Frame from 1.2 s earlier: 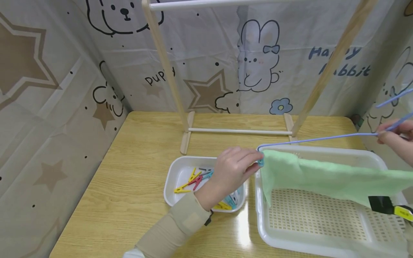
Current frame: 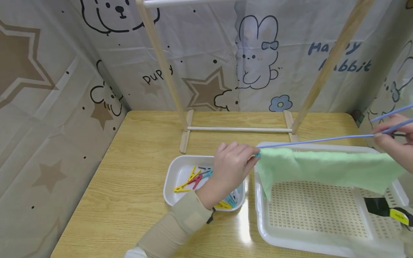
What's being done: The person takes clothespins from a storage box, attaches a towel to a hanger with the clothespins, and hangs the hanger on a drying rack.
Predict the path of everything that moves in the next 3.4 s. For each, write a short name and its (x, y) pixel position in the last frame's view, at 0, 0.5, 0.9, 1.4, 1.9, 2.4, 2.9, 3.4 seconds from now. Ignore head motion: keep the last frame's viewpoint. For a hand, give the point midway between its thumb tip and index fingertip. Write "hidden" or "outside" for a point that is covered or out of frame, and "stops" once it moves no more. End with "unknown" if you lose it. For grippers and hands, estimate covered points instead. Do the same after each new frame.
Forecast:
blue wire hanger: (377, 135) (373, 137) (371, 138) (368, 140) (368, 140) (367, 140) (368, 139) (372, 143)
right hand: (367, 133) (361, 136) (359, 138) (357, 138) (359, 138) (357, 137) (357, 137) (359, 141)

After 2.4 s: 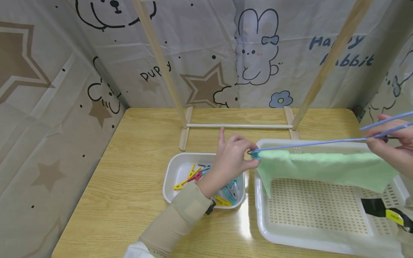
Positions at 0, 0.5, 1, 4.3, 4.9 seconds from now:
left hand: (251, 155) (252, 155) (251, 151) (208, 161) (200, 165)

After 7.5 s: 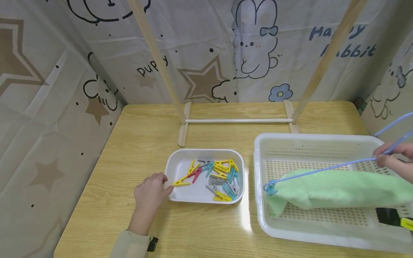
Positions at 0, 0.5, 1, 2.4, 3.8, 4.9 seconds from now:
blue wire hanger: (376, 158) (367, 159) (355, 155) (335, 147) (327, 149) (327, 148)
light green towel: (339, 191) (338, 193) (335, 193) (332, 191) stops
right hand: (364, 156) (355, 157) (346, 155) (325, 142) (317, 145) (313, 134)

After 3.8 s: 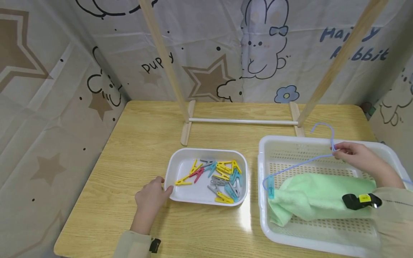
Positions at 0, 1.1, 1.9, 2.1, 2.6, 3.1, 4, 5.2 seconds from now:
right hand: (323, 150) (320, 138) (294, 146) (289, 146) (286, 146) (278, 146) (257, 147) (238, 160)

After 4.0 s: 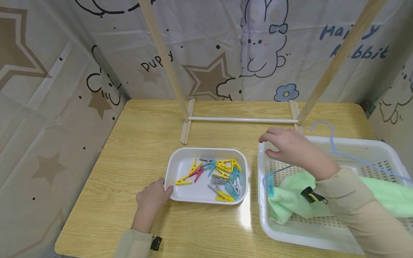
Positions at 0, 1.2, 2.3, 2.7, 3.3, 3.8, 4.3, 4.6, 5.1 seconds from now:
right hand: (257, 145) (238, 159) (227, 175) (223, 179) (219, 183) (222, 183) (224, 183) (222, 184) (220, 188)

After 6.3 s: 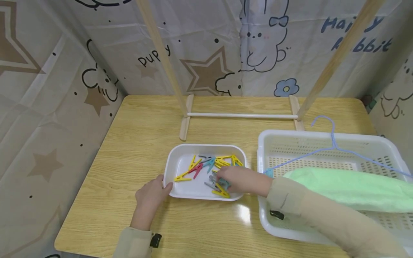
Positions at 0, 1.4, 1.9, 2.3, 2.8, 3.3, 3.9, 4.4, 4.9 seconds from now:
teal clothespin: (225, 184) (247, 167) (253, 166) (258, 165) (264, 162) (273, 159) (288, 156) (300, 153) (312, 151)
right hand: (218, 183) (237, 167) (243, 165) (247, 164) (254, 162) (263, 159) (277, 155) (288, 154) (300, 152)

